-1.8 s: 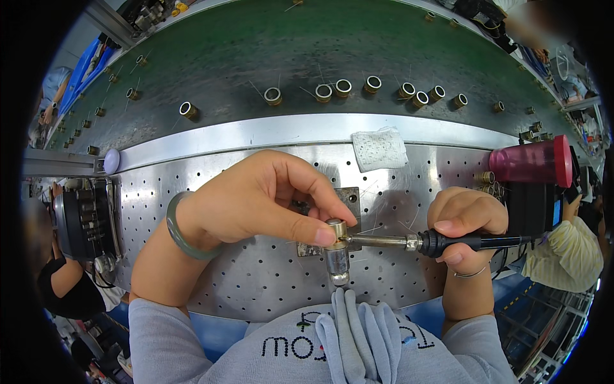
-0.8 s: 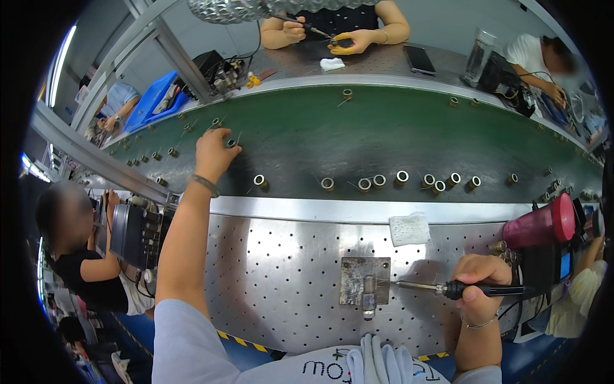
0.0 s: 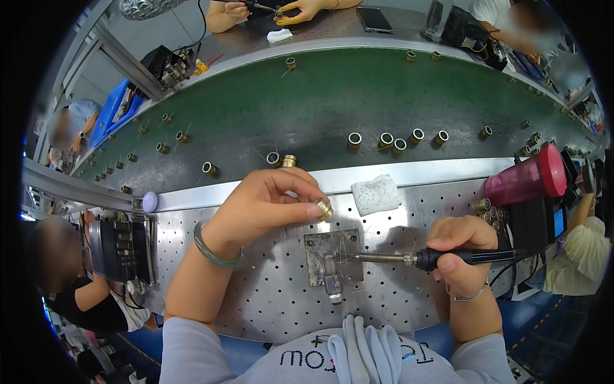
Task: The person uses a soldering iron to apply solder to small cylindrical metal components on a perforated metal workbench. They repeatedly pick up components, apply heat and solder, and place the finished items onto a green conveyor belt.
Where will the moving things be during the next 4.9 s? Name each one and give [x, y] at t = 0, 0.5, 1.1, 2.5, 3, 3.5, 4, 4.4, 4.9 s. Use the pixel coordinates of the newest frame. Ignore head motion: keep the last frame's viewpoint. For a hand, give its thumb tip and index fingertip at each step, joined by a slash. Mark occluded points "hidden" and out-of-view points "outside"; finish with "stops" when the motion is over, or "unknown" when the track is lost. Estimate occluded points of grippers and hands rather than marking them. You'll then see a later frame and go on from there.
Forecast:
black-handled soldering iron: [427, 259] [425, 264] [414, 266] [430, 261] [420, 266] stops
brass cylinder with wire leads: [323, 209] [328, 261] [328, 260] [326, 257] [329, 259] [331, 260] stops
left hand: [316, 217]/[325, 204] [325, 271]/[350, 256] [329, 273]/[346, 256] [323, 262]/[359, 222] [324, 270]/[346, 253] [329, 269]/[342, 255] [329, 269]/[346, 255] stops
right hand: [436, 264]/[440, 248] [433, 270]/[437, 250] [418, 276]/[423, 253] [440, 264]/[443, 248] [426, 278]/[431, 252] stops

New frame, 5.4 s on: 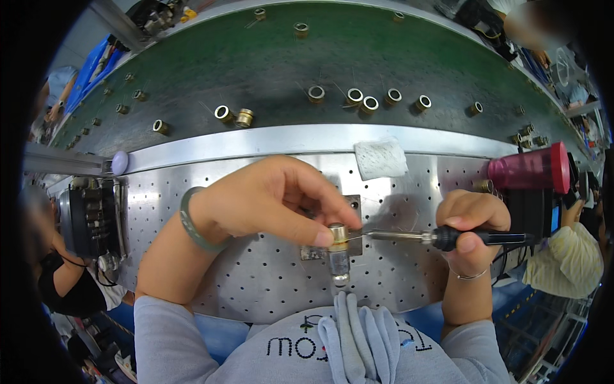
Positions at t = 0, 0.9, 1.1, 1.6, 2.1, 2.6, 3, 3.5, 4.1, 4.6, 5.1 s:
black-handled soldering iron: [445, 238] [446, 236] [448, 235] [448, 236] [430, 243] [430, 245] [431, 244] [428, 247] [430, 248] [425, 248] [444, 241]
brass cylinder with wire leads: [337, 235] [155, 80] stops
brass cylinder with wire leads: [245, 118] [233, 119] [263, 118] [331, 235] stops
left hand: [327, 245]/[353, 219] [236, 129]/[247, 110] [262, 130]/[269, 115] [332, 211]/[345, 224] [326, 237]/[347, 227] [323, 244]/[348, 226] [325, 245]/[348, 226] [327, 244]/[348, 225] [326, 247]/[350, 224] [329, 249]/[350, 227] [323, 241]/[360, 202]
right hand: [455, 245]/[459, 226] [458, 243]/[461, 223] [463, 241]/[463, 222] [458, 244]/[461, 224] [439, 252]/[444, 231] [439, 256]/[446, 231] [437, 257]/[445, 230] [433, 260]/[442, 233] [435, 262]/[444, 230] [428, 259]/[439, 234] [456, 248]/[458, 227]

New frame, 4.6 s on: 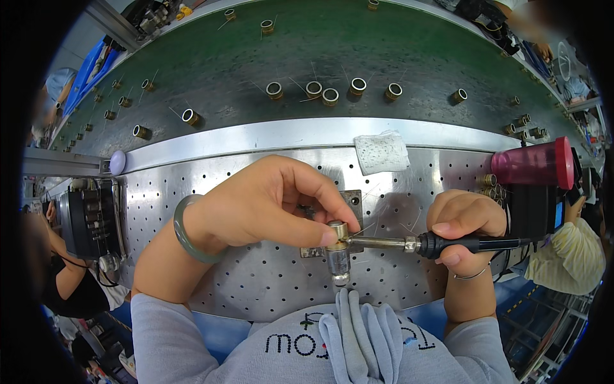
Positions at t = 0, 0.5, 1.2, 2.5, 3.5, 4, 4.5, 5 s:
black-handled soldering iron: [429, 245] [447, 237] [431, 243] [428, 245] [442, 241] [445, 236] [437, 238] [437, 241]
brass cylinder with wire leads: [338, 232] [336, 231] [339, 233] [337, 233] [149, 83] [143, 87] stops
brass cylinder with wire leads: [273, 90] [273, 90] [273, 90] [273, 90] [273, 90] [232, 89] [339, 238] [338, 234]
left hand: [330, 248]/[351, 225] [325, 239]/[362, 199] [327, 241]/[352, 221] [328, 247]/[354, 221] [160, 85]/[155, 72] [249, 108]/[242, 90] [325, 242]/[354, 223] [327, 243]/[350, 222]
right hand: [432, 255]/[442, 230] [460, 245]/[461, 224] [434, 260]/[444, 230] [432, 256]/[443, 232] [452, 251]/[457, 226] [456, 245]/[459, 224] [446, 246]/[450, 226] [442, 249]/[449, 228]

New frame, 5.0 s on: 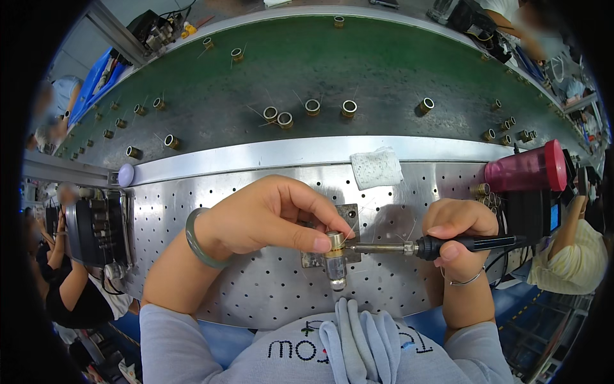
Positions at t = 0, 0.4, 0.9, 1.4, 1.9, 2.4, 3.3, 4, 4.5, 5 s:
left hand: [325, 251]/[346, 233] [327, 247]/[348, 231] [328, 246]/[349, 231] [325, 253]/[347, 232] [325, 253]/[347, 232] [329, 243]/[361, 194] [326, 251]/[350, 229] [328, 252]/[349, 230] [327, 252]/[350, 229] [325, 248]/[351, 224]
right hand: [433, 254]/[439, 235] [428, 260]/[434, 234] [425, 261]/[434, 236] [424, 267]/[434, 244] [422, 264]/[432, 238] [447, 248]/[451, 231] [431, 261]/[439, 235] [422, 267]/[433, 243] [424, 265]/[433, 237] [444, 251]/[451, 232]

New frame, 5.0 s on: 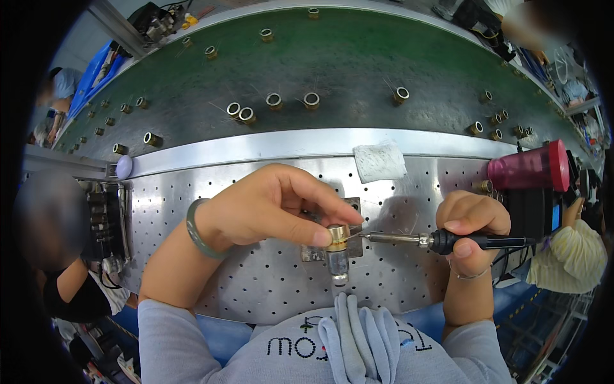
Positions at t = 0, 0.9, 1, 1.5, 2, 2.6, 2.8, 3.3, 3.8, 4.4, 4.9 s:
black-handled soldering iron: [442, 242] [439, 237] [438, 239] [442, 240] [441, 247] [430, 246] [430, 245] [426, 247] [427, 251] [429, 249] [436, 247]
brass cylinder with wire leads: [337, 236] [155, 96] stops
brass cylinder with wire leads: [234, 110] [230, 110] [221, 106] [338, 229] [340, 234] stops
left hand: [327, 242]/[353, 218] [226, 116]/[226, 108] [219, 109]/[217, 103] [323, 232]/[338, 210] [328, 241]/[340, 221] [327, 247]/[347, 226] [327, 248]/[348, 226] [329, 248]/[349, 226] [329, 246]/[349, 225] [329, 248]/[354, 212] [319, 244]/[345, 219]
right hand: [448, 249]/[456, 229] [449, 247]/[453, 228] [450, 247]/[453, 227] [452, 251]/[458, 227] [452, 255]/[456, 234] [436, 260]/[445, 233] [438, 260]/[445, 231] [430, 260]/[440, 233] [429, 267]/[441, 239] [434, 261]/[444, 235] [442, 258]/[452, 233]

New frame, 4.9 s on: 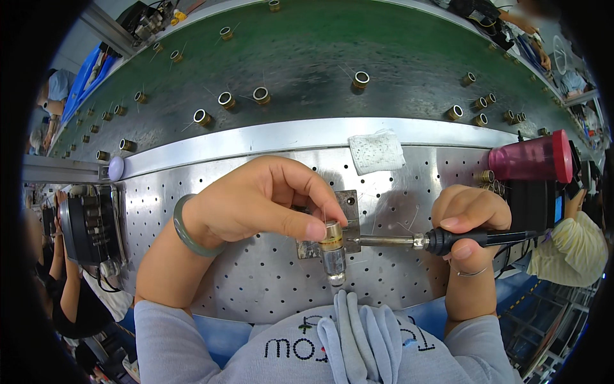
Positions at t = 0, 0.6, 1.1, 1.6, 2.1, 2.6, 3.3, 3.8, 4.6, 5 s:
black-handled soldering iron: [438, 241] [433, 238] [431, 242] [428, 243] [430, 241] [448, 230] [443, 230] [411, 218] [420, 208] [426, 240]
brass cylinder with wire leads: [331, 233] [332, 236] [335, 233] [334, 232] [334, 232] [324, 234] hidden hidden hidden [157, 69]
brass cylinder with wire leads: [226, 100] [226, 100] [226, 100] [226, 100] [226, 100] [226, 100] [226, 100] [311, 212] [273, 219] [330, 234]
left hand: [315, 242]/[342, 214] [326, 243]/[339, 223] [327, 245]/[346, 221] [326, 245]/[345, 222] [326, 246]/[347, 219] [320, 232]/[344, 205] [203, 108]/[194, 90] [283, 222]/[295, 193] [252, 211]/[262, 191] [309, 235]/[330, 222]
right hand: [445, 252]/[454, 226] [436, 251]/[446, 224] [434, 259]/[443, 226] [431, 255]/[442, 228] [435, 257]/[444, 225] [459, 235]/[462, 215] [454, 237]/[457, 217] [410, 224]/[416, 212] [395, 222]/[397, 214] [435, 246]/[441, 230]

